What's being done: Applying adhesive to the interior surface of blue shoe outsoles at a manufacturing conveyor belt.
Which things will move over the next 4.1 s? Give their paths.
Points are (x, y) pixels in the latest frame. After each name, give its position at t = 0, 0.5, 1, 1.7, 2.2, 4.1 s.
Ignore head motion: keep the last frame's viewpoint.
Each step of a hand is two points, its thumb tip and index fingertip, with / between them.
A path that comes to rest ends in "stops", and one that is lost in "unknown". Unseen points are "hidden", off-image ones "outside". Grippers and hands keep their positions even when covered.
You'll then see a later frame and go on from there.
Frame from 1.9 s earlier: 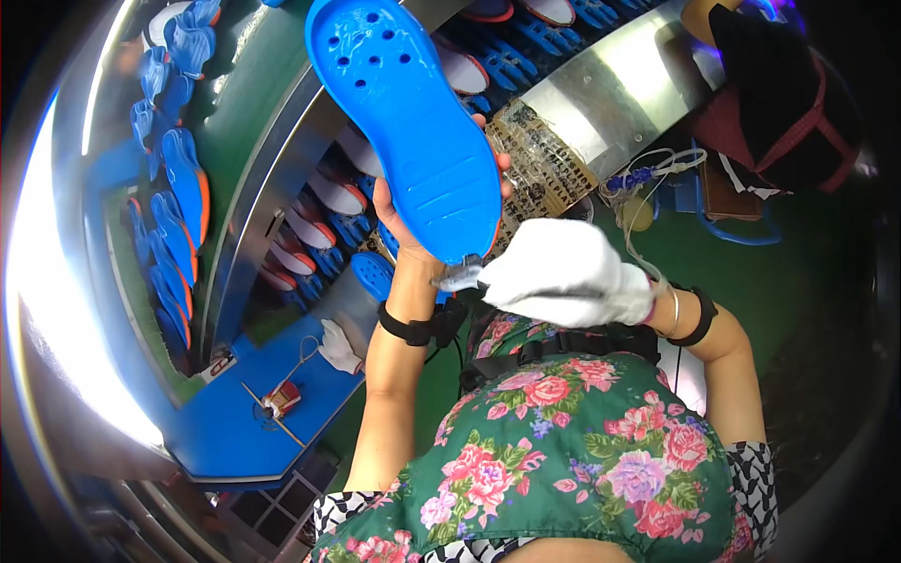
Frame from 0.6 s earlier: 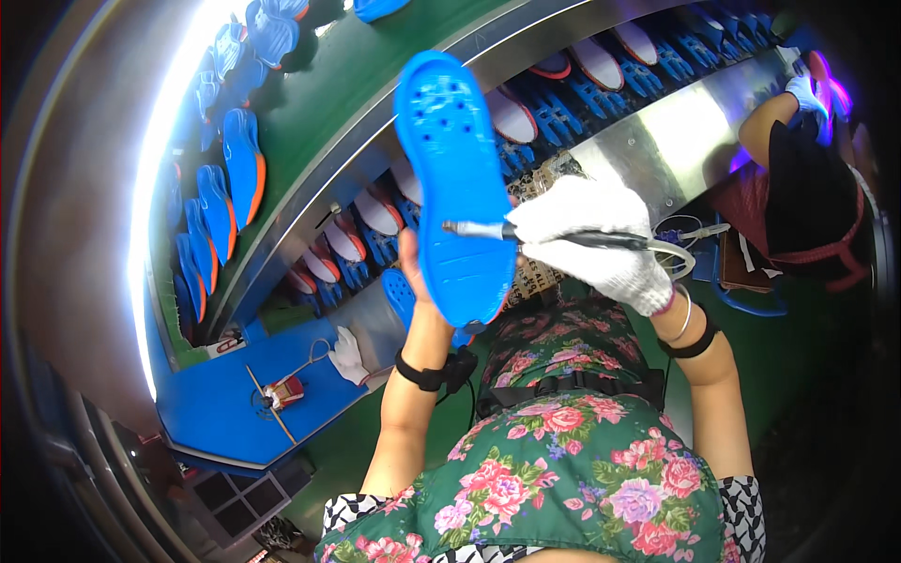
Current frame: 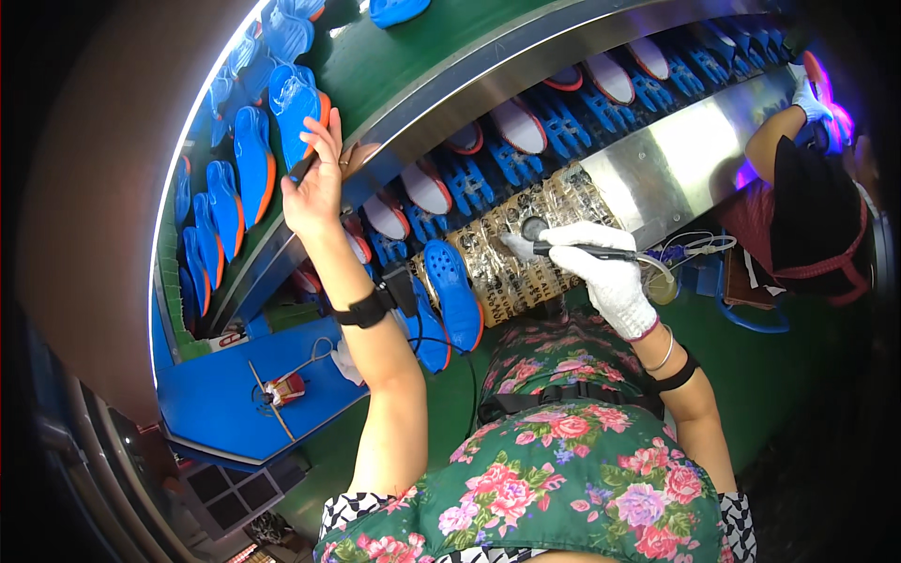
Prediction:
adhesive brush: (541, 249) (575, 235) (620, 225) (573, 147) (589, 150) (583, 271)
blue outsole with orange rim: (398, 10) outside (428, 126) (547, 213) (566, 214) (512, 192)
left hand: (283, 163)/(325, 115) (417, 26)/(375, 8) (440, 221)/(388, 182) (464, 209)/(531, 176) (471, 210)/(558, 176) (428, 196)/(525, 170)
right hand: (559, 254)/(550, 240) (594, 242)/(585, 226) (638, 231)/(629, 211) (606, 202)/(610, 184) (610, 205)/(601, 180) (592, 302)/(593, 284)

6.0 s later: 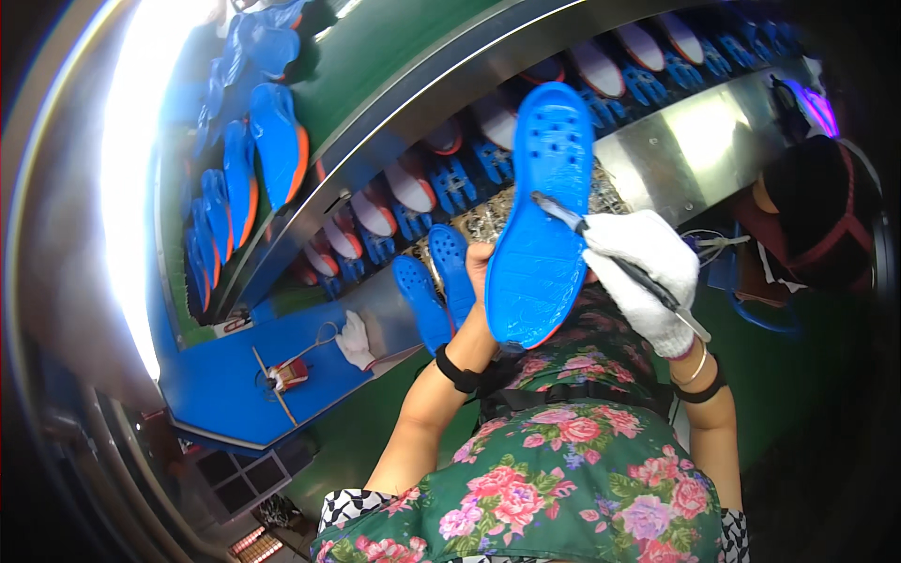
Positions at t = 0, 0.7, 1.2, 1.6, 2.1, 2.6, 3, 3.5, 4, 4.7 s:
adhesive brush: (580, 225) (552, 207) (576, 179) (545, 226) (563, 262) (553, 300) (560, 307) (626, 141) (584, 216) (577, 247)
blue outsole with orange rim: (542, 218) (549, 215) (529, 181) (540, 141) (560, 145) (562, 152) (581, 159) (582, 173) (339, 61) (325, 34)
left hand: (471, 230)/(548, 218) (518, 224)/(561, 212) (476, 198)/(529, 178) (467, 178)/(571, 151) (461, 171)/(571, 132) (471, 162)/(583, 140) (500, 157)/(587, 155) (500, 191)/(587, 189) (294, 131)/(365, 71) (338, 141)/(243, 157)
right hand: (594, 256)/(596, 238) (578, 253)/(568, 228) (593, 227)/(592, 203) (556, 279)/(542, 263) (581, 296)/(580, 270) (573, 337)/(568, 328) (586, 343)/(575, 330) (640, 182)/(645, 168) (604, 231)/(600, 213) (591, 255)/(586, 239)

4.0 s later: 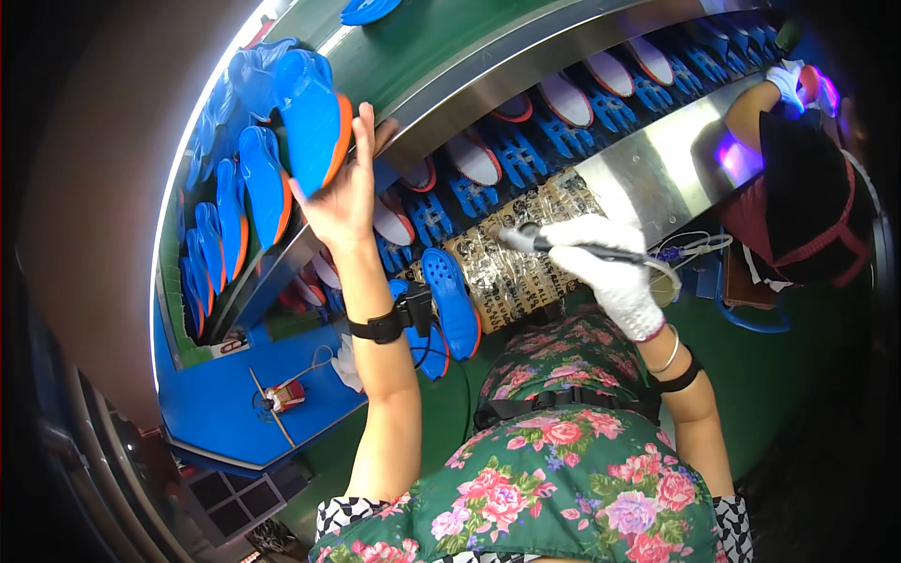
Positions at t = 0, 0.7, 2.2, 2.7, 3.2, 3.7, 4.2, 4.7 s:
adhesive brush: (541, 243) (540, 270) (559, 264) (579, 251) (567, 250) (569, 250) (585, 237) (595, 227)
blue outsole with orange rim: (263, 183) (263, 183) (263, 183) (263, 183) (251, 182) (246, 178) (244, 167) (244, 167)
blue outsole with orange rim: (313, 120) (297, 103) stops
blue outsole with orange rim: hidden hidden hidden hidden hidden hidden outside (445, 35)
left hand: (278, 171)/(342, 113) (318, 180)/(233, 195) (393, 31)/(324, 19) (397, 20)/(332, 5) (276, 183)/(215, 189) (262, 144)/(202, 153) (348, 39)/(329, 25) (387, 100)/(366, 110)
right hand: (559, 256)/(556, 239) (554, 277)/(548, 263) (573, 269)/(569, 254) (594, 255)/(590, 241) (583, 253)/(576, 239) (584, 253)/(579, 238) (600, 241)/(596, 229) (611, 232)/(604, 218)

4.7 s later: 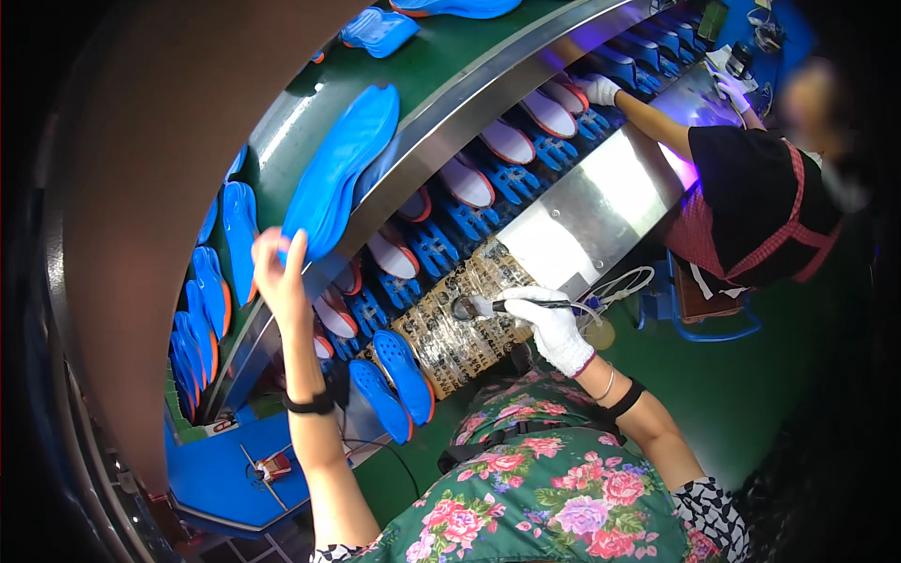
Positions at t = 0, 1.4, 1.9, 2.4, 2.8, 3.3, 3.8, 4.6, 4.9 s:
adhesive brush: (498, 305) (439, 285) (461, 260) (425, 328) (437, 335) (447, 331) (462, 334) (456, 394) (463, 380)
blue outsole with orange rim: (338, 172) (448, 324) (463, 316) (441, 295) (435, 295) (422, 289) (399, 292) (419, 275) (448, 272)
left hand: (303, 239)/(290, 249) (383, 323)/(439, 288) (402, 322)/(463, 285) (374, 332)/(432, 302) (384, 309)/(437, 280) (361, 304)/(457, 277) (347, 306)/(447, 287) (357, 265)/(454, 255) (379, 244)/(474, 252)
right hand: (513, 307)/(507, 295) (469, 314)/(462, 302) (484, 304)/(467, 284) (455, 359)/(436, 346) (464, 357)/(455, 341) (463, 363)/(451, 356) (478, 367)/(472, 356) (482, 407)/(471, 398) (479, 413)/(458, 404)

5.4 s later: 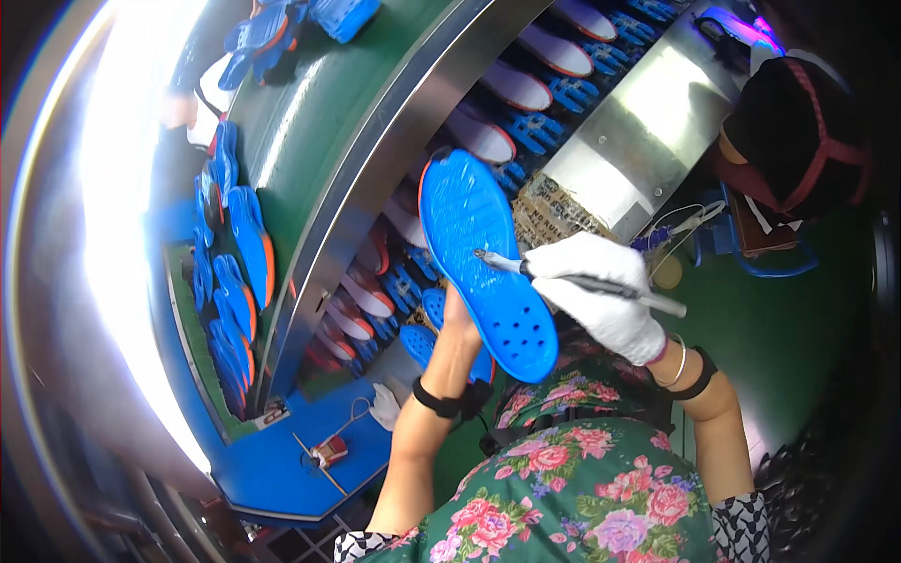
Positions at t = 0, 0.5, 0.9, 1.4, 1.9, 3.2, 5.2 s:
adhesive brush: (524, 267) (537, 283) (521, 270) (490, 263) (503, 229) (507, 311) (527, 250)
blue outsole with orange rim: (486, 265) (512, 267) (491, 260) (507, 263) (472, 247) (452, 223) (265, 243)
left hand: (457, 251)/(497, 240) (445, 275)/(494, 252) (426, 294)/(507, 242) (468, 289)/(524, 258) (429, 276)/(485, 240) (406, 263)/(503, 204) (242, 302)/(284, 208)
right hand: (547, 287)/(541, 270) (553, 315)/(547, 300) (545, 299)/(538, 286) (518, 307)/(494, 291) (532, 271)/(526, 257) (531, 340)/(523, 329) (555, 256)/(542, 238)

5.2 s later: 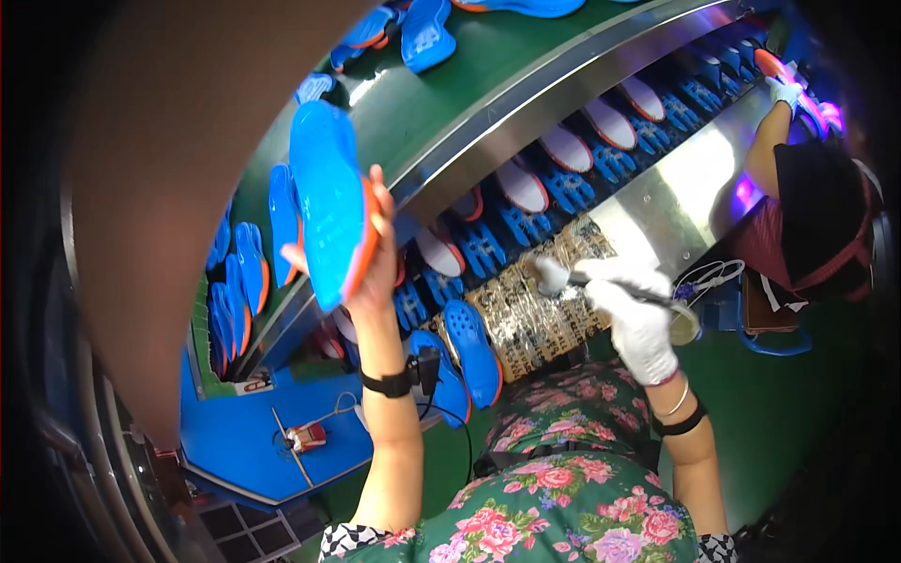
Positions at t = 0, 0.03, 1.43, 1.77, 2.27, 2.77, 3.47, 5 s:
adhesive brush: (577, 279) (570, 284) (609, 258) (607, 265) (616, 264) (628, 277) (624, 262) (579, 234)
blue outsole with orange rim: (331, 204) (328, 186) (332, 142) stops
blue outsole with orange rim: (425, 34) (425, 34) (425, 34) (425, 34) (424, 19) (422, 122) (517, 257) (575, 278)
left hand: (286, 254)/(360, 179) (290, 236)/(357, 173) (751, 367)/(735, 372) (767, 345)/(760, 367) (423, 48)/(398, 17) (415, 193)/(380, 199) (538, 289)/(550, 253) (516, 260)/(572, 241)
right hand: (600, 289)/(593, 271) (589, 297)/(582, 281) (622, 262)/(619, 253) (621, 267)/(616, 260) (629, 267)/(625, 256) (641, 284)/(638, 273) (646, 262)/(633, 246) (600, 274)/(592, 255)

